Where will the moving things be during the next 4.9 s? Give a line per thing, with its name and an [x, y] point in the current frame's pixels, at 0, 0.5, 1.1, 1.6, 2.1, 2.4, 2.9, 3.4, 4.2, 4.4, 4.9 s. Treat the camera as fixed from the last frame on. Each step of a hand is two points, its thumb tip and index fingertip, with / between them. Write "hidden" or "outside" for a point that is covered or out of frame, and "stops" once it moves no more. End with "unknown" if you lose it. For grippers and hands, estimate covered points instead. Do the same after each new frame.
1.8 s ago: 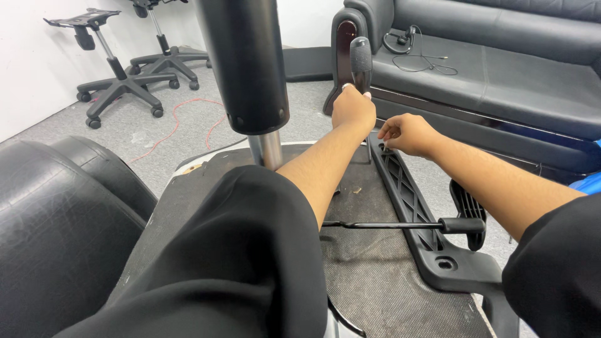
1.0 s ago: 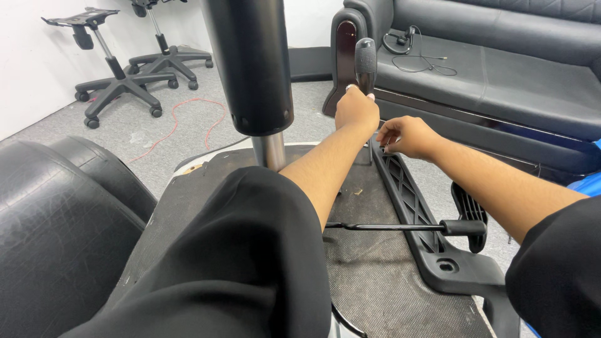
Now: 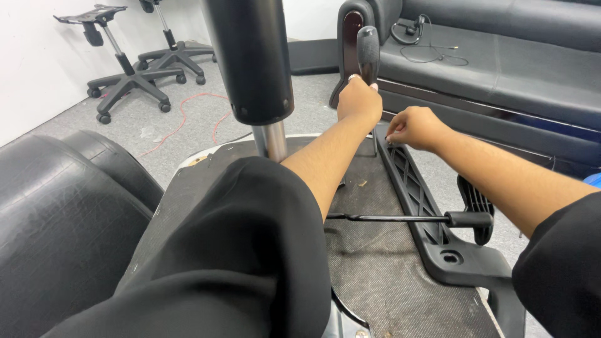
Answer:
right hand: [391, 141]/[391, 136] [393, 139]/[390, 135] [391, 138]/[385, 133] [392, 138]/[386, 135] [392, 139]/[386, 136] [395, 139]/[385, 135] [394, 141]/[385, 134] [393, 141]/[386, 135] [401, 130]/[383, 127] [399, 134]/[382, 129] [391, 139]/[389, 126]

